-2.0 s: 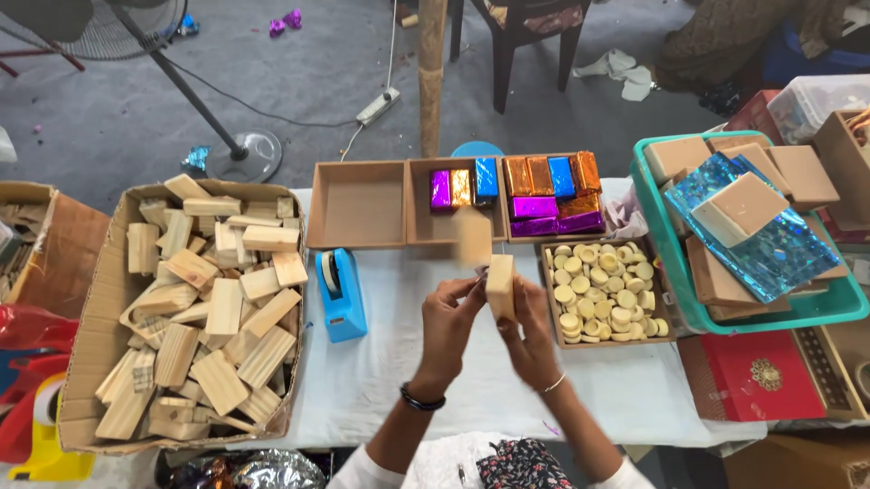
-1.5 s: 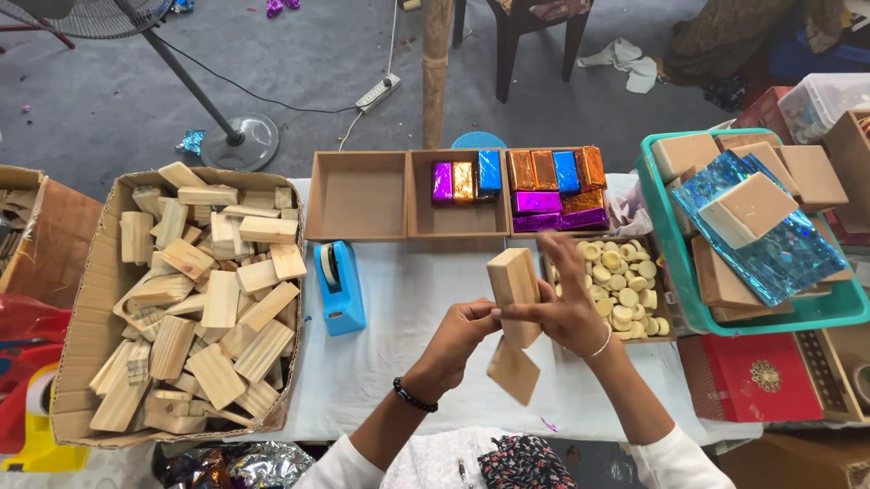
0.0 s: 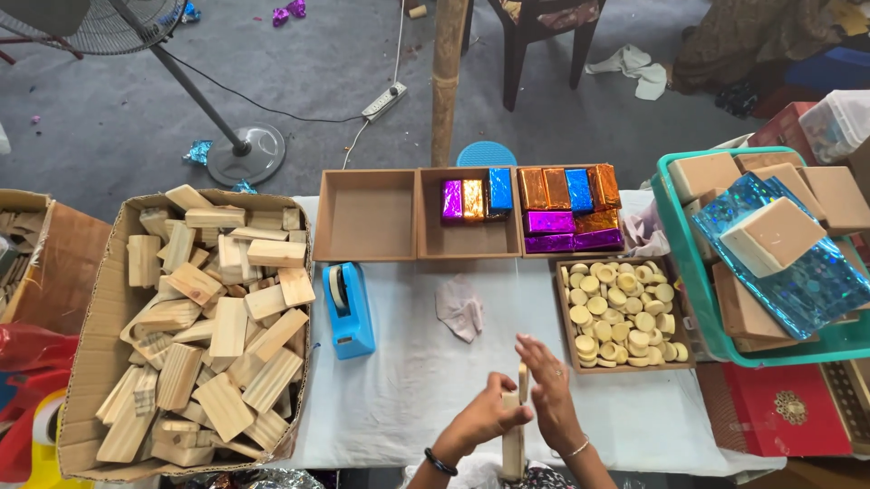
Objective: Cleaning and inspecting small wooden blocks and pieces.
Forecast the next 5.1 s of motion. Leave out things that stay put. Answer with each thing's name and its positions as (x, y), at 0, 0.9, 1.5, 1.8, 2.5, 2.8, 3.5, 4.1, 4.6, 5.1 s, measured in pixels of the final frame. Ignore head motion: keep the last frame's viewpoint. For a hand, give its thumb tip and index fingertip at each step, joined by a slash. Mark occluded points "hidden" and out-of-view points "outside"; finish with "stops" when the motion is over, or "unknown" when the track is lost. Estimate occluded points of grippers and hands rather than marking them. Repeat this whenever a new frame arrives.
small wooden box with swivel lid: (514, 418) (492, 351) (413, 396) (428, 364) (465, 334) (431, 345) (441, 356) (507, 367) (504, 395) (493, 412)
pale pink cloth: (459, 308) (459, 308) (459, 308) (459, 308) (459, 308) (459, 308) (472, 326) (520, 352) (521, 306) (494, 345)
left hand: (533, 412)/(515, 385) (493, 348)/(475, 316) (399, 381)/(417, 377) (414, 345)/(430, 339) (474, 333)/(466, 327) (428, 330)/(432, 325) (425, 341)/(446, 335) (497, 353)/(506, 346) (507, 375)/(510, 360) (500, 374)/(506, 378)
right hand: (535, 389)/(517, 350) (559, 343)/(510, 349) (465, 370)/(463, 330) unknown

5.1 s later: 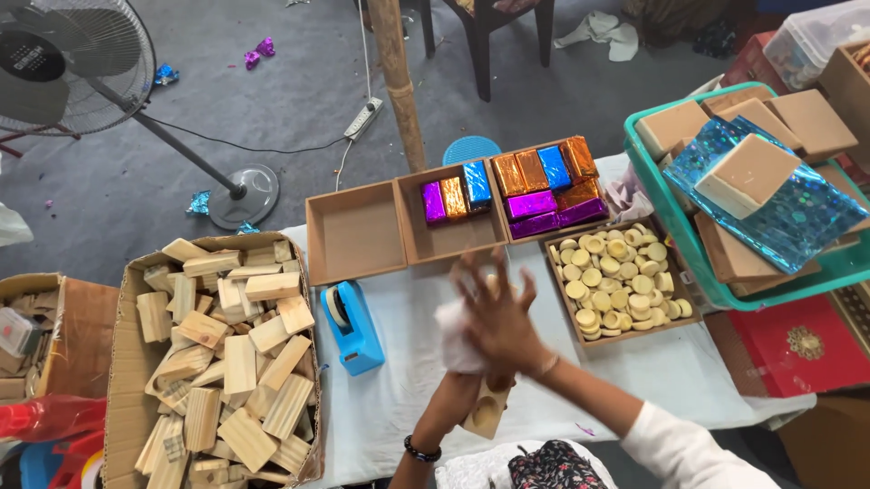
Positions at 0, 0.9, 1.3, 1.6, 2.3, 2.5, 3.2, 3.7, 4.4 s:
small wooden box with swivel lid: (488, 399) (479, 386) (479, 374) (475, 371) (472, 387) (475, 387) (480, 346) (477, 372) (459, 359)
pale pink cloth: (459, 336) (458, 300) (442, 363) (440, 358) (451, 322) (469, 328) (501, 376) (467, 324) (466, 319)
left hand: (488, 362)/(497, 364) (474, 355)/(494, 368) (472, 341)/(498, 359) (480, 375)/(484, 362) (472, 356)/(490, 360) (468, 350)/(487, 352) (492, 381)/(471, 334) (487, 396)/(478, 346) (473, 379)/(453, 336)
right hand: (464, 314)/(464, 268) (446, 320)/(449, 265) (449, 351)/(450, 285) (442, 359)/(431, 297) (438, 310)/(436, 301) (456, 295)/(476, 307) (494, 355)/(484, 338) (467, 322)/(466, 284) (486, 353)/(473, 339)

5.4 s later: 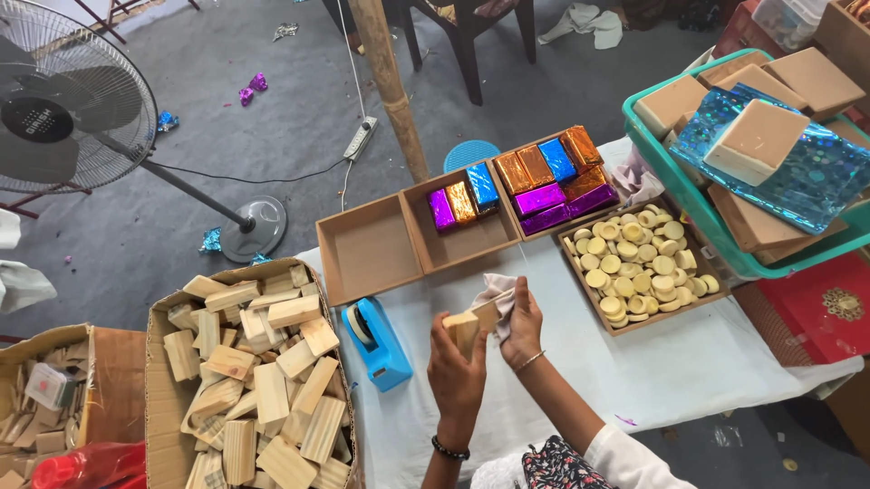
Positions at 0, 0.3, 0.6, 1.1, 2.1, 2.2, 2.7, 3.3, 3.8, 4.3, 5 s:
small wooden box with swivel lid: (470, 326) (477, 323) (496, 313) (497, 372) (483, 398) (484, 394) (478, 378) (476, 371) (489, 360) (493, 358) (487, 360)
pale pink cloth: (498, 299) (505, 296) (498, 287) (577, 263) (520, 343) (521, 331) (515, 338) (515, 314) (535, 292) (541, 287) (528, 317)
left hand: (485, 333)/(446, 313) (485, 320)/(449, 307) (505, 317)/(475, 305) (507, 374)/(483, 359) (501, 399)/(493, 380) (499, 394)/(491, 378) (492, 369)/(480, 359) (490, 363)/(478, 349) (504, 353)/(490, 336) (505, 344)/(491, 331) (500, 343)/(490, 333)
right hand: (524, 280)/(503, 284) (525, 282)/(516, 277) (510, 290)/(502, 282) (578, 276)/(573, 269) (523, 356)/(501, 350) (524, 359)/(501, 353) (517, 347)/(500, 340) (511, 337)/(493, 328) (526, 326)/(507, 315) (530, 318)/(518, 310) (524, 316)/(507, 306)

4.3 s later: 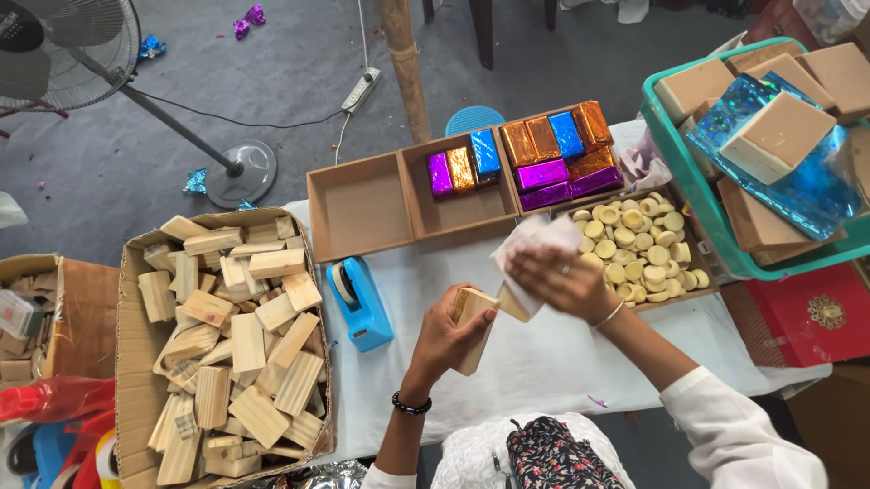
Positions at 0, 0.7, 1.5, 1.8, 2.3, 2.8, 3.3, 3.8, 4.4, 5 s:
small wooden box with swivel lid: (480, 322) (473, 324) (473, 320) (447, 286) (464, 272) (461, 316) (463, 322) (467, 334) (511, 379) (479, 340)
pale pink cloth: (536, 255) (519, 283) (516, 248) (566, 213) (487, 287) (477, 320) (480, 304) (481, 304) (462, 321) (445, 334)
left hand: (493, 310)/(480, 295) (488, 308)/(478, 297) (477, 303)/(475, 298) (444, 286)/(449, 285) (467, 296)/(471, 281) (443, 274)/(425, 258) (454, 292)/(438, 270) (475, 331)/(470, 298) (573, 444)/(579, 437) (546, 390)/(539, 381)
right hand: (521, 286)/(509, 277) (515, 283)/(499, 271) (513, 274)/(493, 268) (548, 244)/(551, 221) (483, 300)/(489, 255) (470, 337)/(466, 305) (488, 292)/(466, 293) (479, 308)/(467, 285) (471, 301)/(454, 318) (486, 317)/(450, 320)

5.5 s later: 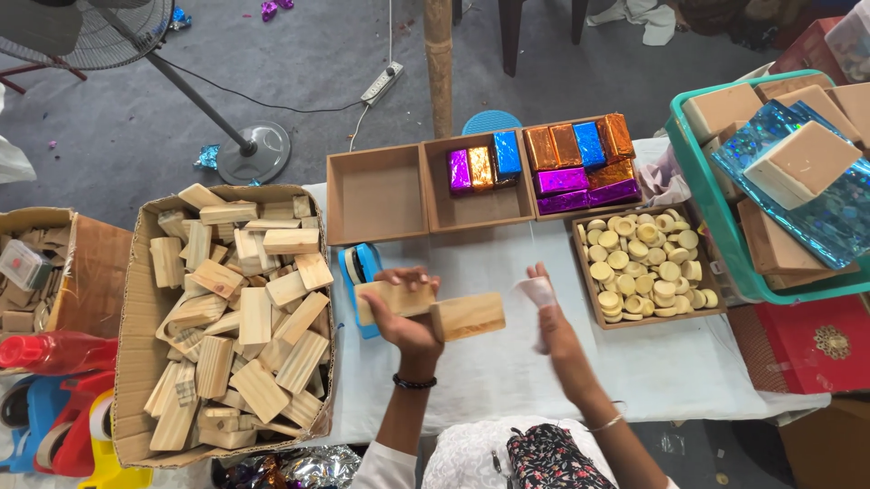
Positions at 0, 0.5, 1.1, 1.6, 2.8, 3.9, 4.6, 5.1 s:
small wooden box with swivel lid: (435, 312) (449, 328) (455, 330) (452, 329) (422, 309) (380, 356) (400, 352) (400, 357)
pale pink cloth: (538, 302) (478, 307) (487, 308) (478, 291) (489, 322) (501, 294) stops
left hand: (363, 295)/(399, 285) (410, 322)/(437, 305) (431, 323)/(451, 307) (445, 328)/(453, 306) (358, 304)/(402, 296) (332, 346)/(357, 331) (357, 337)/(380, 326) (356, 341)/(379, 331)
right hand: (538, 306)/(524, 282) (480, 297)/(484, 255) (505, 300)/(499, 263) (487, 315)/(486, 281) (542, 296)/(528, 268) (553, 277)/(557, 269) (520, 294)/(527, 296) (523, 292)/(528, 294)

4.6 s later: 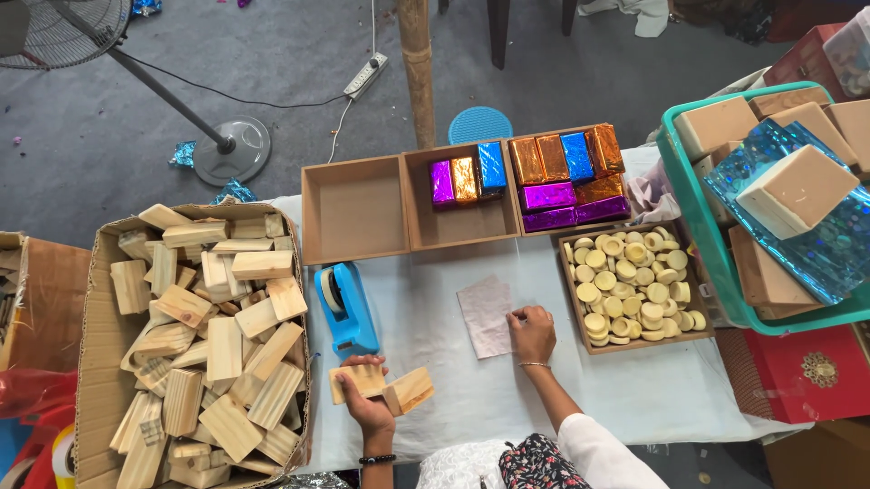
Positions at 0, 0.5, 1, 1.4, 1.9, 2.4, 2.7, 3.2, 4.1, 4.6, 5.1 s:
small wooden box with swivel lid: (383, 388) (384, 393) (383, 393) (380, 393) (379, 396) (372, 399) (376, 397) (376, 400) (376, 410) (382, 389) (382, 401)
left hand: (337, 375)/(362, 360) (336, 379)/(360, 365) (335, 379)/(359, 367) (334, 379)/(357, 367) (332, 382)/(355, 369) (325, 386)/(348, 372) (328, 384)/(351, 370) (330, 385)/(351, 372) (332, 392)/(352, 379) (342, 379)/(361, 367) (340, 384)/(355, 374)
right hand: (509, 315)/(516, 317) (511, 313)/(517, 315) (495, 319)/(499, 317) (502, 314)/(506, 297) (478, 339)/(460, 317) (506, 323)/(491, 293) (508, 324)/(492, 291) (468, 336)/(480, 299) (462, 312)/(488, 281) (472, 322)/(501, 290) (470, 326)/(478, 302)

